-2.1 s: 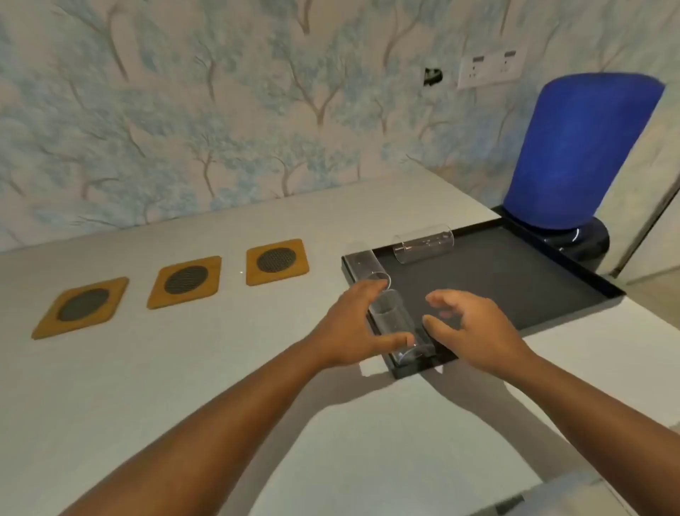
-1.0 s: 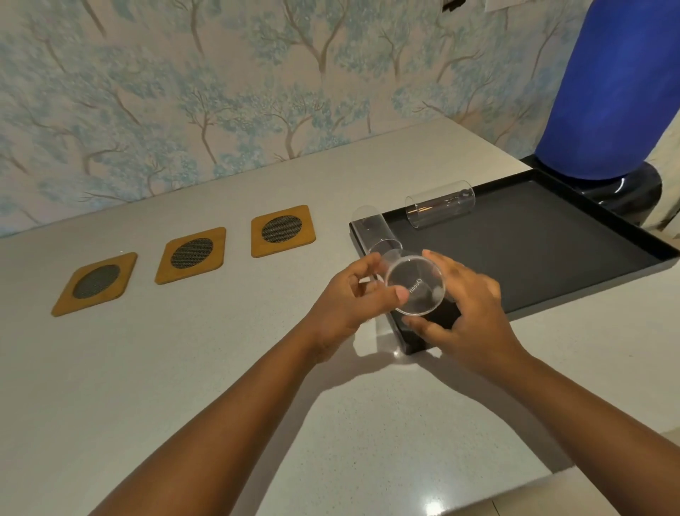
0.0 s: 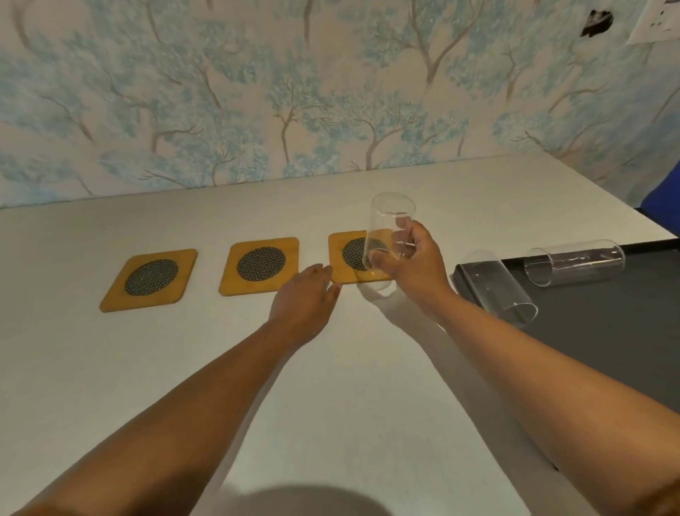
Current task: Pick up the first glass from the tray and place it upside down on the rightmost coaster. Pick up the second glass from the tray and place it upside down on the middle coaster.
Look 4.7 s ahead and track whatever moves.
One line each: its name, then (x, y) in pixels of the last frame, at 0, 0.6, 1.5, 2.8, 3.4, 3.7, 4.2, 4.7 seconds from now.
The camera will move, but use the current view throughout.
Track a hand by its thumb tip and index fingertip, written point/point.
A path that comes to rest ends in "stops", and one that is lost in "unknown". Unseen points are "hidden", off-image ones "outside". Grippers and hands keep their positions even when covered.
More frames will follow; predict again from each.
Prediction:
clear drinking glass: (389, 234) (367, 229) stops
clear drinking glass: (499, 289) (499, 289) (499, 289) (499, 289) (495, 291) (508, 284) (415, 248) (279, 241)
left hand: (337, 281)/(330, 272) (337, 274)/(334, 270) (337, 273)/(333, 270) (412, 295)/(409, 286) (507, 338)/(472, 319) (504, 337)/(466, 306) (310, 308)/(304, 292) (218, 296)/(221, 285)
right hand: (367, 253)/(394, 219) (353, 248)/(380, 217) (348, 259)/(385, 216) (477, 265)/(500, 241) (491, 292)/(513, 294) (516, 281)/(519, 300) (394, 270)/(395, 261) (255, 270)/(282, 250)

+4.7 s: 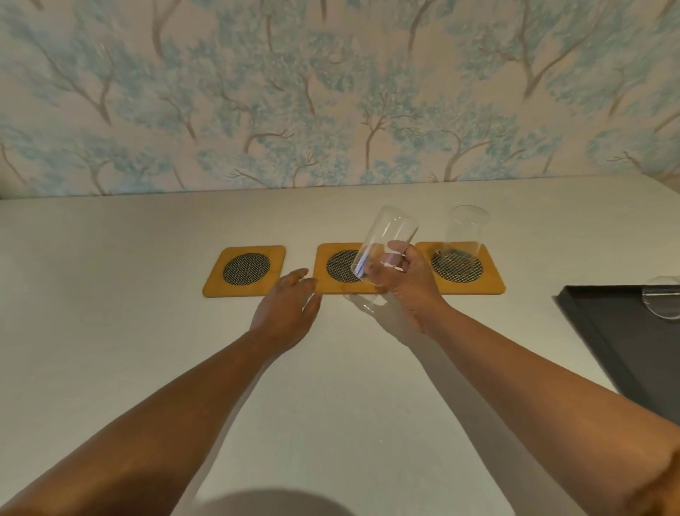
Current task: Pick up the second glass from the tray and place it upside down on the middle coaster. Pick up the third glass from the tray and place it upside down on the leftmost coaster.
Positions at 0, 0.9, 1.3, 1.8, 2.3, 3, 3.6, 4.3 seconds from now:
clear drinking glass: (385, 245) (351, 242) stops
clear drinking glass: (667, 298) (667, 298) (667, 298) (667, 298) (667, 298) (667, 298) (667, 298) outside
left hand: (315, 293)/(315, 283) (316, 284)/(314, 281) (316, 284)/(314, 285) (316, 284)/(314, 282) (317, 284)/(315, 278) (314, 282)/(312, 275) (475, 326)/(464, 331) (624, 336)/(588, 304)
right hand: (363, 271)/(383, 254) (339, 262)/(363, 230) (337, 268)/(362, 233) (337, 271)/(362, 233) (336, 271)/(362, 236) (350, 262)/(381, 226) (529, 276)/(523, 256) outside

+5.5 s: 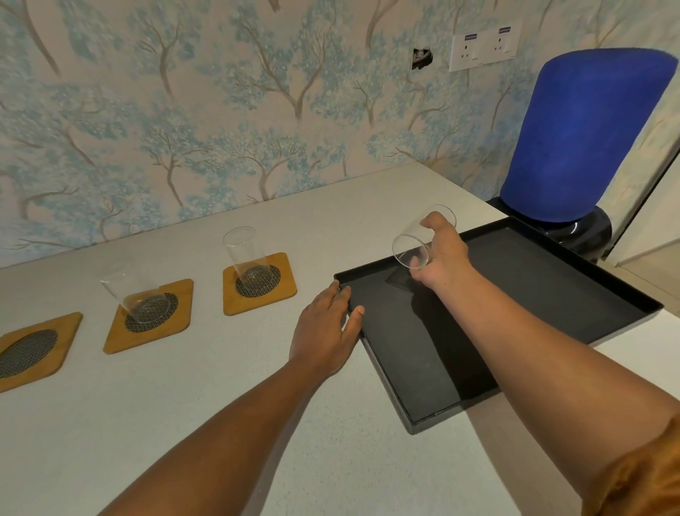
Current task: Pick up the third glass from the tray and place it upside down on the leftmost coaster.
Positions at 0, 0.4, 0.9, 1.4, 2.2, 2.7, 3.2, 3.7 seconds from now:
clear drinking glass: (424, 237) (379, 243) (146, 296) outside outside outside stops
left hand: (358, 306)/(345, 284) (294, 307)/(286, 295) (84, 384)/(85, 367) outside outside stops
right hand: (414, 224)/(424, 229) (368, 237)/(386, 231) (166, 293)/(195, 274) outside/(31, 312) outside/(18, 305) outside/(23, 312) outside/(29, 306) outside/(30, 305)

